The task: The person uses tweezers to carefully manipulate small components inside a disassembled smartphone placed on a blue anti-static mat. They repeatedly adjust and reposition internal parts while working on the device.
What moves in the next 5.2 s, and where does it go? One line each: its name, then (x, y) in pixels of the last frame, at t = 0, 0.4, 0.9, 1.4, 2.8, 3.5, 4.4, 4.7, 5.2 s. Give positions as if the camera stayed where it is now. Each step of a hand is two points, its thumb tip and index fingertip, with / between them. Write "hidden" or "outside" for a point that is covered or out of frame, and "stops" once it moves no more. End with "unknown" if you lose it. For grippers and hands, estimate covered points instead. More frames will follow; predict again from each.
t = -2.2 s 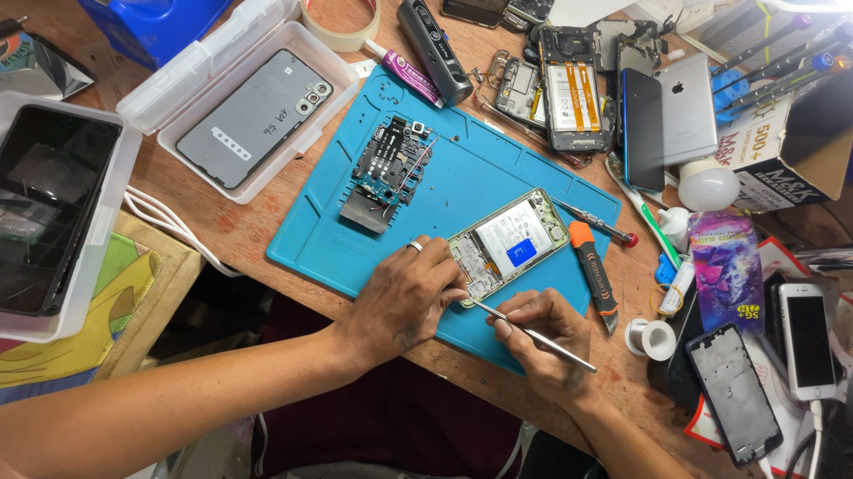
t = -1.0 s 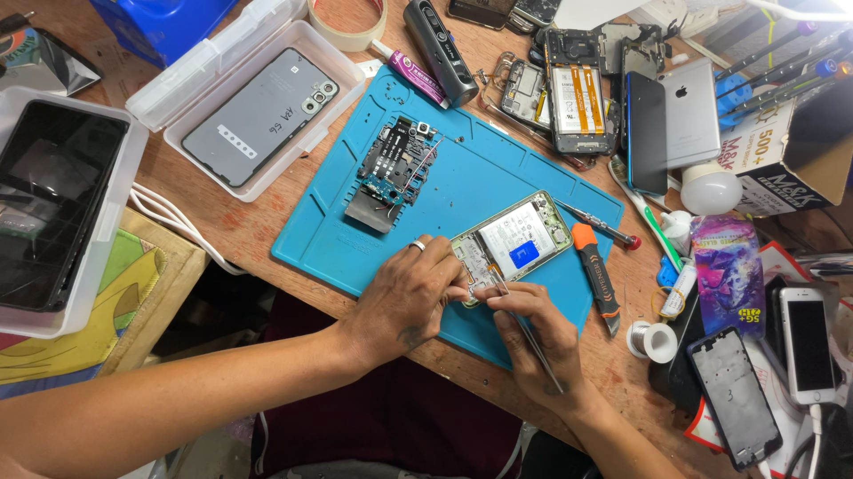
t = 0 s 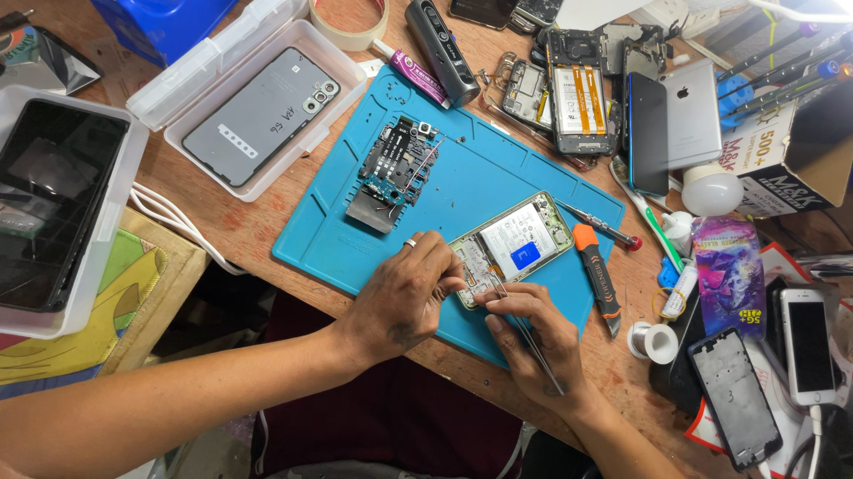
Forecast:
metal tweezers: (534, 349) (539, 356) (526, 368) (554, 350) (553, 348) (544, 345) (528, 355) stops
left hand: (461, 275)/(448, 283) (460, 266)/(432, 284) (475, 324)/(461, 313) (468, 325)/(449, 324) (475, 349)/(439, 346) (436, 266)/(450, 249) (447, 286)/(438, 284) stops
right hand: (490, 322)/(489, 307) (487, 330)/(493, 315) (484, 376)/(478, 356) (538, 353)/(514, 366) (549, 336)/(512, 363) (511, 334)/(501, 307) (493, 334)/(504, 336) (492, 333)/(506, 337) (487, 332)/(502, 335)

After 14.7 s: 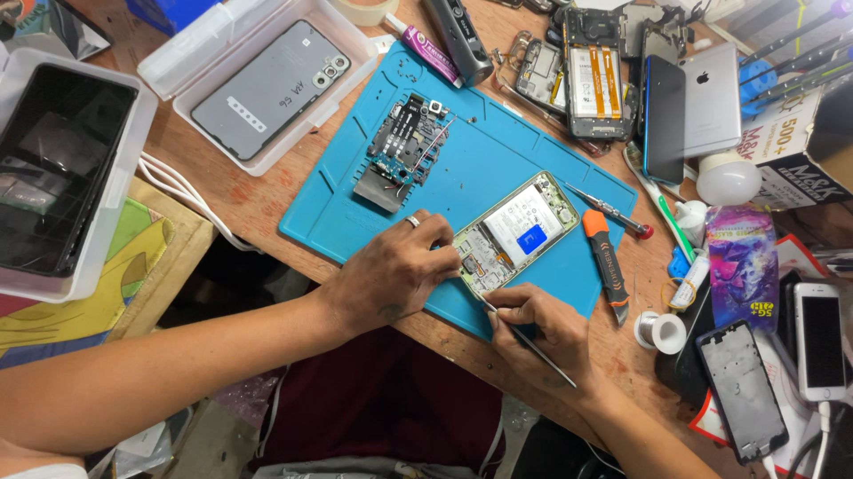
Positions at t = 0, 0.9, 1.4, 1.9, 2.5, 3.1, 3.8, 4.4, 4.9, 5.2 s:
metal tweezers: (529, 343) (520, 332) (544, 325) (549, 318) (544, 317) (528, 335) (519, 328) (524, 312) (534, 325) (564, 321)
left hand: (454, 275)/(446, 268) (453, 269)/(445, 269) (471, 290)/(465, 279) (472, 264)/(459, 264) (451, 230)/(441, 233) (454, 275)/(458, 231) (449, 263)/(454, 238) (448, 266)/(456, 242) (468, 291)/(455, 289) (439, 323)/(424, 339)
right hand: (491, 314)/(512, 321) (488, 309)/(497, 312) (511, 308)/(525, 306) (516, 303)/(526, 298) (505, 296)/(517, 293) (483, 301)/(507, 308) (476, 295)/(493, 300) (483, 291)/(504, 290) (493, 307)/(517, 308) (521, 305)/(538, 310)

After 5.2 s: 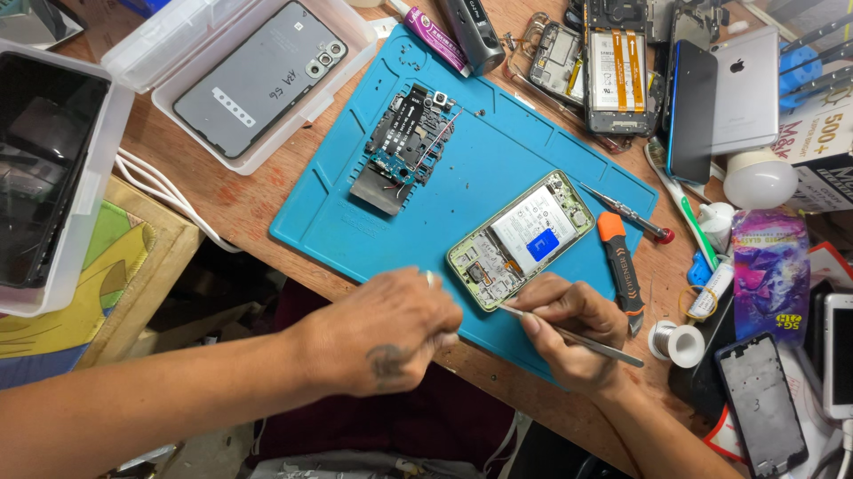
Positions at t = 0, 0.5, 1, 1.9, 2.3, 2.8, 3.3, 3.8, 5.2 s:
metal tweezers: (570, 335) (540, 345) (541, 344) (545, 346) (532, 340) (516, 331) (508, 320) (533, 321) (516, 330)
left hand: (435, 333)/(418, 351) (443, 289)/(427, 283) (449, 285)/(443, 258) (449, 286)/(446, 259) (450, 285)/(445, 262) (449, 283)/(446, 263) (446, 285)/(444, 263) (462, 305)/(433, 308) (453, 295)/(445, 270)
right hand: (524, 316)/(542, 322) (491, 315)/(515, 320) (491, 311)/(511, 319) (493, 314)/(518, 321) (482, 308)/(499, 310) (473, 302)/(486, 305) (466, 299)/(481, 298) (496, 317)/(512, 318) (470, 300)/(488, 303)

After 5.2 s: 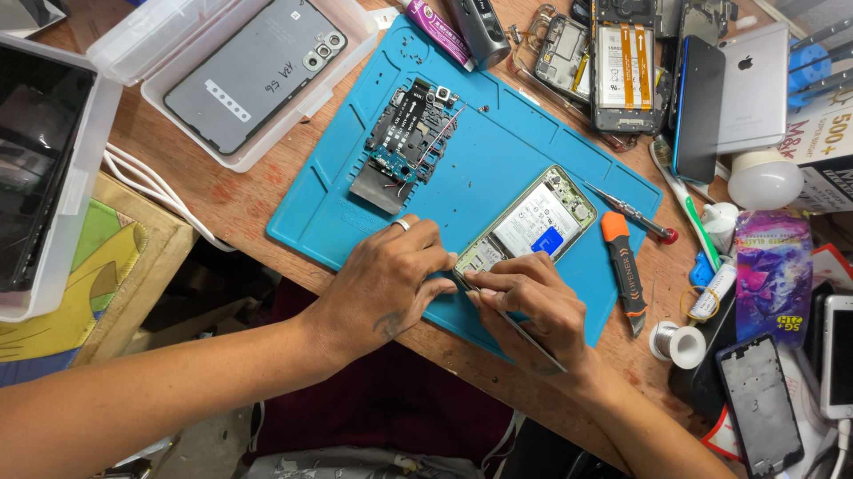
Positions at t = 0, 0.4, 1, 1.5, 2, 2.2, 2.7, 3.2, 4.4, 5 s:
metal tweezers: (516, 327) (542, 332) (527, 334) (515, 328) (546, 308) (548, 307) (551, 307) (557, 300) stops
left hand: (453, 292)/(445, 267) (453, 290)/(445, 267) (454, 289)/(445, 270) (455, 287)/(443, 271) (458, 275)/(447, 272) (456, 289)/(459, 283) (450, 265)/(449, 279) (462, 264)/(427, 270) (415, 324)/(456, 260) (423, 302)/(460, 244)
right hand: (470, 297)/(489, 300) (483, 297)/(505, 303) (475, 301)/(496, 307) (472, 302)/(493, 306) (504, 288)/(518, 288) (505, 286)/(518, 286) (508, 286)/(520, 285) (523, 282)/(536, 277) (530, 278)/(541, 270) (530, 276)/(536, 268)

